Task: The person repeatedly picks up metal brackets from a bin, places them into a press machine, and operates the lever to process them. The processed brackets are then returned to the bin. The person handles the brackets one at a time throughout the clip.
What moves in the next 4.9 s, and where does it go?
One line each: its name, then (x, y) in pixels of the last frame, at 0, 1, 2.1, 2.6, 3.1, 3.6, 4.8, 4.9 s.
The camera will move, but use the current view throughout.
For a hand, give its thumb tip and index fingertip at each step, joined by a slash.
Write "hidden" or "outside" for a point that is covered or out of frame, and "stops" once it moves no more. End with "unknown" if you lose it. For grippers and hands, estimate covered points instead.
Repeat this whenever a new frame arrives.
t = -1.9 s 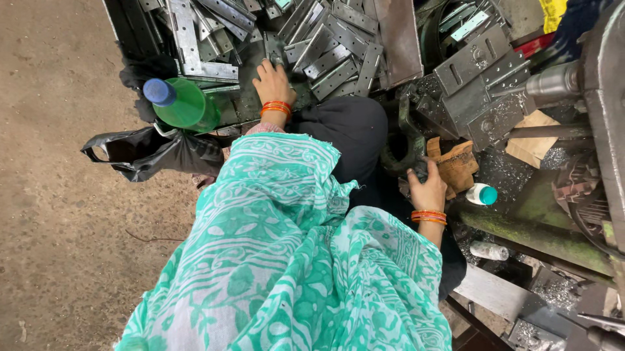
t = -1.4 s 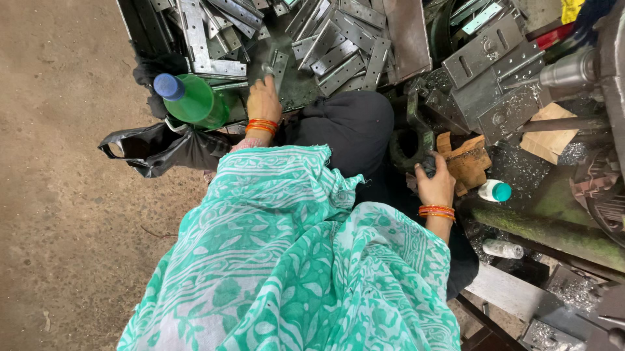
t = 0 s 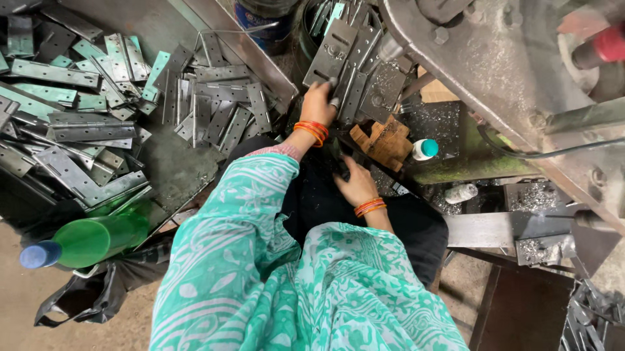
steel hinge bracket with holes: (352, 93) (352, 86) (353, 76) (354, 74) (355, 72) (359, 69) (361, 59) (361, 59)
black machine lever handle: (340, 168) (337, 169) (332, 190) (335, 180) (336, 180) (327, 195) (340, 170) (340, 173)
left hand: (335, 101)/(332, 84) (343, 122)/(339, 106) (344, 103)/(341, 98) (345, 106)/(342, 102) (345, 100)/(344, 95) (348, 99)/(345, 94) (350, 92)/(348, 87) (350, 91)/(349, 86)
right hand: (335, 175)/(343, 155) (334, 180)/(345, 160) (326, 194)/(336, 177) (329, 188)/(339, 169) (330, 188)/(339, 168) (319, 201)/(325, 184) (338, 180)/(347, 162) (336, 183)/(345, 164)

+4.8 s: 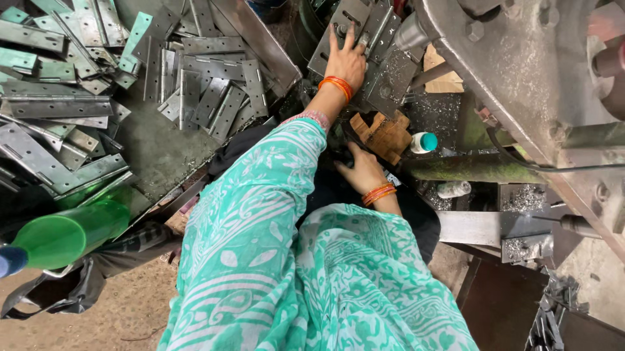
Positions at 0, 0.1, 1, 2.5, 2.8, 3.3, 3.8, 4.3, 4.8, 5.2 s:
steel hinge bracket with holes: (379, 32) (379, 33) (382, 27) (372, 57) (365, 84) (365, 75) (352, 74) (370, 62) (365, 59) (373, 53)
black machine lever handle: (344, 155) (343, 158) (340, 161) (348, 143) (358, 167) (358, 167) (358, 167) (340, 168) (335, 166) (331, 174)
left hand: (360, 68)/(357, 62) (359, 67)/(358, 61) (364, 69)/(362, 58) (357, 89)/(359, 81) (350, 75)/(352, 67) (342, 63)/(343, 50) (351, 103)/(345, 85) (361, 76)/(359, 70) (354, 86)/(349, 80) (370, 73)/(358, 68)
right hand: (340, 165)/(350, 146) (337, 168)/(347, 148) (332, 171)/(344, 149) (343, 146)/(354, 133) (382, 119)/(395, 103) (371, 114)/(375, 98) (349, 147)/(356, 131) (332, 177)/(354, 145) (329, 177)/(344, 150) (327, 178)/(339, 154)

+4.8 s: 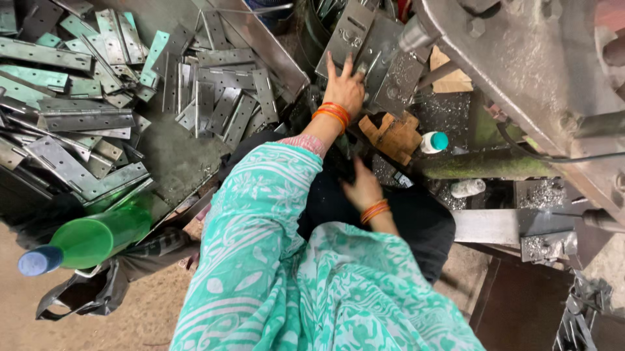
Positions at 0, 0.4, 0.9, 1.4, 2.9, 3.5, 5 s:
steel hinge bracket with holes: (372, 64) (380, 58) (379, 60) (381, 54) (388, 27) (379, 28) (379, 28)
steel hinge bracket with holes: (239, 119) (239, 119) (239, 119) (239, 119) (239, 119) (255, 92) (363, 77)
black machine lever handle: (347, 171) (343, 179) (354, 166) (340, 181) (338, 176) (354, 155) (349, 159)
left hand: (362, 91)/(358, 86) (377, 78)/(366, 74) (369, 85)/(363, 83) (366, 86)/(364, 82) (371, 68)/(364, 65) (268, 88)/(260, 68) (348, 80)/(350, 63)
right hand: (342, 182)/(355, 154) (339, 183)/(350, 159) (350, 175)/(362, 153) (336, 188)/(346, 166) (333, 184)/(342, 166) (346, 162)/(352, 146) (343, 166)/(353, 145)

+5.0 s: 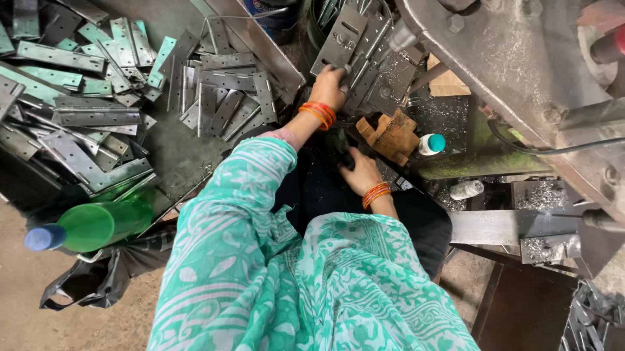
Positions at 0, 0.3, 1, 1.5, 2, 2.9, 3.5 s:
steel hinge bracket with holes: (356, 80) (360, 79) (361, 75) (361, 64) (368, 60) (371, 48) (372, 44)
black machine lever handle: (346, 160) (344, 158) (331, 182) (331, 184) (349, 160) (345, 167) (339, 171)
left hand: (345, 85)/(346, 70) (349, 114)/(345, 96) (351, 105)/(346, 94) (353, 92)/(348, 87) (356, 88)/(354, 84) (360, 77)/(355, 76) (357, 78)/(356, 72)
right hand: (340, 166)/(350, 147) (338, 165)/(349, 146) (328, 191)/(337, 170) (327, 189)/(336, 168) (343, 169)/(352, 150) (340, 177)/(349, 157) (333, 179)/(342, 158)

